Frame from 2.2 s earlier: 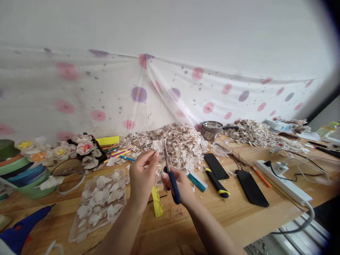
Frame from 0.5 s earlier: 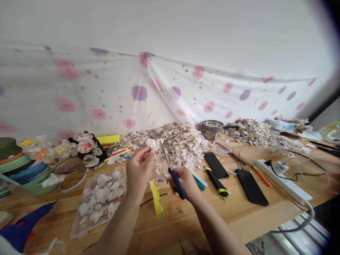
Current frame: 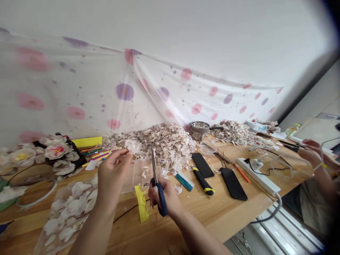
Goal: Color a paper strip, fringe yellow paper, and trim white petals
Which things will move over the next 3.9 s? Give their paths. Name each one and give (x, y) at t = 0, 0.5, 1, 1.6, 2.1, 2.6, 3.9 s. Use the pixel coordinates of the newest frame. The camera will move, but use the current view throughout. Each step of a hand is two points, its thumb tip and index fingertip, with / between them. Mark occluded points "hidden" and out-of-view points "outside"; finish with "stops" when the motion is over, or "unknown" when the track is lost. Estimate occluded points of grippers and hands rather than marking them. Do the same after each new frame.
blue-handled scissors: (157, 183) (159, 168) (155, 157) (156, 158) (150, 162) (162, 157) (148, 171)
white petal: (133, 146) (135, 153) (140, 162) (130, 144) (125, 144) (148, 175) (128, 144)
left hand: (133, 151)/(129, 150) (130, 156)/(130, 158) (135, 162)/(133, 168) (129, 150)/(129, 153) (121, 151)/(122, 158) (142, 176)/(139, 183) (124, 150)/(125, 149)
right hand: (151, 186)/(152, 192) (148, 170)/(150, 179) (143, 163)/(147, 162) (150, 158)/(146, 164) (144, 166)/(148, 177) (149, 167)/(154, 163) (140, 181)/(144, 180)

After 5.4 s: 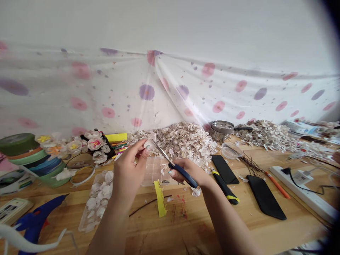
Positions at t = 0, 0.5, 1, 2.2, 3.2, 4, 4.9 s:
blue-handled scissors: (173, 165) (177, 165) (180, 167) (183, 167) (183, 158) (185, 155) (170, 167)
white petal: (150, 142) (151, 142) (151, 146) (155, 149) (170, 157) (153, 142) (158, 149)
left hand: (148, 150)/(146, 139) (146, 151)/(145, 139) (146, 152)/(146, 139) (149, 152)/(152, 144) (164, 160)/(167, 149) (149, 147)/(148, 145) (156, 151)/(157, 151)
right hand: (168, 174)/(179, 177) (173, 176)/(186, 180) (178, 178)/(190, 180) (180, 178)/(193, 179) (177, 166)/(183, 170) (180, 160)/(174, 159) (172, 176)/(165, 177)

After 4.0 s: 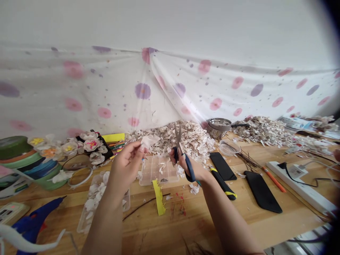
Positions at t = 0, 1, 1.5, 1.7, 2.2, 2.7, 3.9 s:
blue-handled scissors: (182, 153) (167, 166) (168, 163) (168, 163) (170, 162) (176, 164) (184, 149)
white petal: (149, 142) (155, 149) (154, 149) (154, 149) (155, 150) (157, 151) (170, 153)
left hand: (145, 147)/(144, 144) (153, 151)/(154, 150) (154, 151)/(154, 152) (153, 151)/(154, 152) (153, 151)/(153, 153) (155, 153)/(154, 156) (168, 155)/(169, 154)
right hand: (176, 158)/(171, 158) (168, 175)/(162, 176) (167, 171)/(164, 174) (167, 171)/(169, 176) (168, 172)/(176, 177) (173, 173)/(185, 176) (170, 155)/(175, 157)

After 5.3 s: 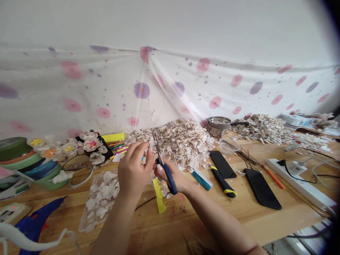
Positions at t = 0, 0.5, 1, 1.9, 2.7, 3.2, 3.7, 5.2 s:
blue-handled scissors: (163, 164) (163, 163) (163, 163) (168, 161) (171, 160) (176, 153) (174, 156) (183, 147)
white petal: (151, 145) (149, 144) (147, 144) (147, 144) (148, 145) (120, 150) (118, 183) hidden
left hand: (149, 150)/(150, 144) (148, 148)/(149, 144) (145, 146)/(146, 142) (144, 146)/(146, 143) (147, 146)/(148, 144) (118, 152)/(118, 152) (111, 188)/(114, 190) (169, 182)/(165, 183)
right hand: (156, 169)/(156, 171) (154, 168)/(159, 172) (154, 168)/(163, 174) (161, 171)/(175, 172) (166, 168)/(177, 171) (170, 156)/(179, 163) (167, 160)/(178, 165) (176, 152)/(186, 161)

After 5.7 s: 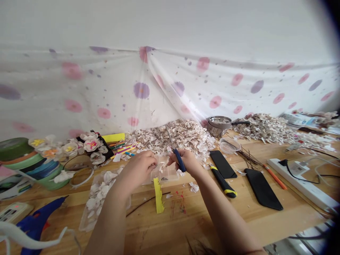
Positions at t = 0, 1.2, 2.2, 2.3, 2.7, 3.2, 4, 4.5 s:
blue-handled scissors: (175, 150) (171, 151) (181, 145) (178, 147) (156, 171) (158, 169) stops
white petal: (159, 164) (163, 163) (155, 143) (150, 142) (140, 140) (148, 143) (146, 142) (142, 140)
left hand: (153, 164)/(157, 168) (159, 159)/(162, 159) (154, 148)/(154, 148) (150, 146)/(151, 147) (141, 146)/(143, 145) (148, 150)/(150, 148) (147, 149)/(149, 148) (144, 149)/(146, 148)
right hand: (167, 154)/(170, 163) (163, 161)/(165, 164) (173, 146)/(170, 150) (172, 149)/(168, 151) (149, 180)/(150, 176) (153, 176)/(153, 175) (154, 174)/(154, 176) (151, 174)/(157, 178)

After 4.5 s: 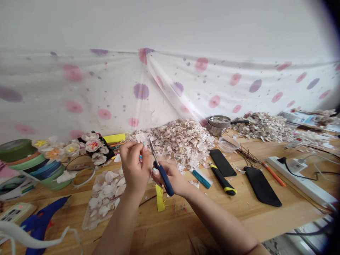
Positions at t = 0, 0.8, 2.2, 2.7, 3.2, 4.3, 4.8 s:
blue-handled scissors: (158, 166) (156, 165) (164, 161) (164, 161) (164, 161) (179, 148) (164, 159)
white petal: (143, 140) (134, 142) (140, 142) (149, 144) (149, 144) (167, 154) (148, 139)
left hand: (145, 148)/(147, 147) (141, 145)/(141, 150) (142, 145)/(142, 153) (152, 148)/(152, 155) (150, 148)/(150, 153) (163, 156)/(162, 161) (147, 146)/(146, 145)
right hand: (152, 171)/(158, 177) (149, 177)/(159, 178) (156, 166)/(159, 170) unknown

